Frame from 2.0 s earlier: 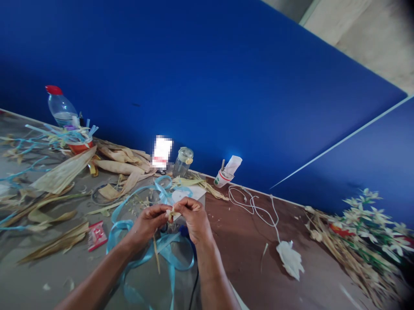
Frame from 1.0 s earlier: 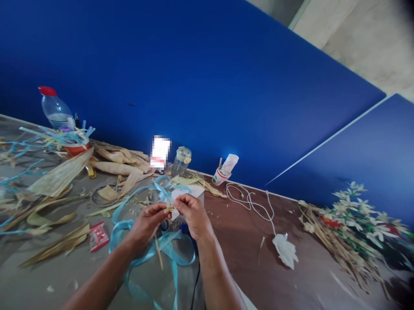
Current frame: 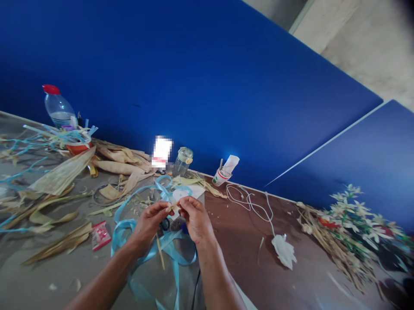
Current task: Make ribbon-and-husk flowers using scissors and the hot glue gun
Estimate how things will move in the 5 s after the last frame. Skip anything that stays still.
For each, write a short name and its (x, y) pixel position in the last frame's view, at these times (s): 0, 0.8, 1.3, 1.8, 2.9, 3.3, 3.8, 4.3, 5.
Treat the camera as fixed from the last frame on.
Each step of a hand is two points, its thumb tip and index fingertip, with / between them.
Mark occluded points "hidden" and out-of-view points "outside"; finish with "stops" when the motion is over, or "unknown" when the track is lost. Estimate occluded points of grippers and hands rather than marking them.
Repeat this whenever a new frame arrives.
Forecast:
small corn-husk flower: (174, 208) (173, 207) (172, 206) (170, 206) (167, 204) stops
blue hot glue gun: (184, 227) (184, 227) (192, 225) (198, 219) (192, 218) (193, 216) (192, 218) (194, 218) (196, 214)
left hand: (172, 208)/(172, 208) (172, 208)/(172, 207) (172, 209)/(170, 207) (168, 206)/(168, 205) (165, 204)/(164, 204) (165, 204)/(165, 204) (164, 205)/(164, 204) (165, 205)/(165, 205) (165, 207)/(165, 208)
right hand: (181, 200)/(180, 206) (184, 200)/(182, 205) (195, 240)/(198, 224) (197, 228)/(199, 220) (188, 231)/(183, 225) (192, 226)/(184, 227) (187, 231)/(184, 227) (189, 230)/(184, 229) (196, 222)/(187, 227)

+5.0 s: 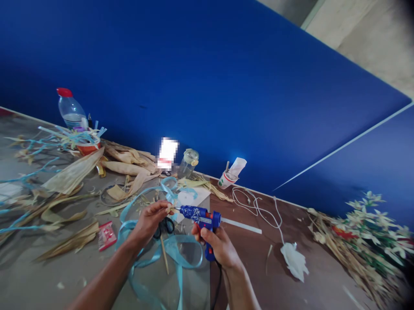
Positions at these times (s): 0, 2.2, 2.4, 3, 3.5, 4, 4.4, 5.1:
small corn-husk flower: (171, 208) (163, 201) (164, 200) (164, 200) (162, 199) (162, 198) (167, 200) (175, 210)
blue hot glue gun: (202, 219) (193, 225) (192, 225) (189, 226) (188, 228) (190, 224) (192, 225) (193, 231)
left hand: (170, 209)/(170, 210) (166, 206)/(166, 203) (166, 205)/(166, 203) (166, 203)/(165, 202) (164, 201)/(162, 201) (165, 201)/(162, 201) (167, 204)/(164, 202) (175, 214)/(175, 213)
right hand: (202, 228)/(193, 231) (187, 239)/(188, 232) (185, 239)/(186, 235) (183, 240)/(188, 240) (182, 240)/(185, 240) (186, 234)/(189, 234) (195, 236)/(197, 229) (179, 205)/(182, 213)

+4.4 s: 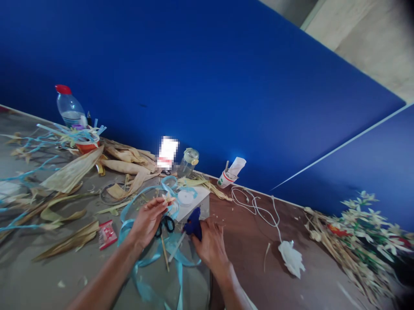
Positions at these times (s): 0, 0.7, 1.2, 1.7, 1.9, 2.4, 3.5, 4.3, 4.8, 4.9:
small corn-husk flower: (168, 199) (176, 209) (175, 210) (175, 212) (175, 211) stops
left hand: (169, 203)/(165, 201) (176, 213)/(176, 212) (177, 213)/(175, 215) (176, 214)/(174, 214) (175, 215)/(173, 214) (177, 215)/(175, 215) (176, 213)/(174, 215) stops
right hand: (196, 235)/(197, 228) (181, 204)/(183, 212) (190, 203)/(191, 210) (190, 199)/(188, 207) (188, 201)/(186, 209) (189, 205)/(183, 208) (188, 209)/(181, 212) (187, 206)/(183, 212) stops

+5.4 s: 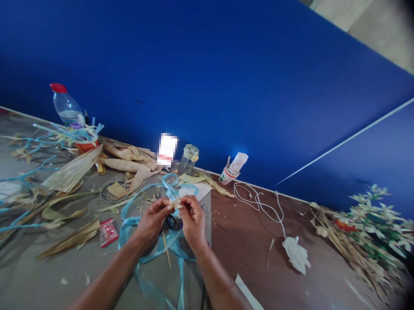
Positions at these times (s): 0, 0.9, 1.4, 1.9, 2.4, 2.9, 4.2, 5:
right hand: (182, 205)/(179, 203) (178, 206)/(177, 208) (177, 206)/(178, 207) (177, 207)/(178, 204) (175, 208)/(177, 207) (175, 208)/(177, 210) (185, 206)/(186, 208) (181, 205)/(184, 211)

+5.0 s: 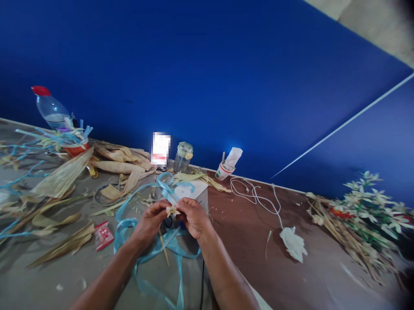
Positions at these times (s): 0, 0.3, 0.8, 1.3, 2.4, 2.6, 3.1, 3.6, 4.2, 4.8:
small corn-husk flower: (172, 211) (172, 209) (171, 208) (172, 211) (167, 199) (167, 200) (171, 202) (173, 201) (171, 200) (161, 197)
left hand: (171, 211)/(171, 210) (170, 210)/(170, 209) (171, 209)/(169, 210) (170, 211)/(171, 210) (167, 205)/(165, 205) (167, 206)/(166, 208) (170, 208)/(168, 212) (172, 206)/(170, 210) (172, 206)/(172, 207) (162, 200)/(162, 199)
right hand: (175, 204)/(178, 209) (176, 200)/(179, 209) (177, 203)/(178, 205) (174, 204)/(177, 207) (169, 205)/(168, 204) (169, 205)/(168, 204) (169, 207)/(173, 204) (173, 203)/(175, 202) (170, 205)/(173, 204) (192, 192)/(190, 191)

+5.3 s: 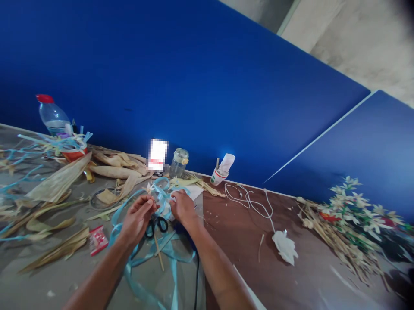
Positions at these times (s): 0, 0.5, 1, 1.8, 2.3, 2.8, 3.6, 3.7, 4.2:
small corn-husk flower: (150, 189) (141, 190) (137, 189) (108, 192) (123, 218) (132, 209) (69, 227) (72, 222) (108, 212)
long light-blue ribbon: (158, 245) (155, 242) (149, 254) (142, 258) (166, 241) (165, 236) (162, 219) (167, 221) (187, 231)
left hand: (153, 200)/(152, 200) (151, 197)/(149, 199) (147, 197)/(146, 199) (124, 202)/(121, 200) (136, 235)/(136, 235) (148, 226)/(146, 226) (84, 249)/(84, 251) (84, 245)/(84, 245) (117, 228)/(115, 227)
right hand: (172, 201)/(170, 199) (171, 188)/(169, 189) (149, 251)/(158, 253) (132, 299)/(137, 287) (178, 179)/(180, 187) (169, 156)/(170, 161) (227, 136)/(218, 133) (244, 133)/(236, 127) (358, 148)/(367, 150)

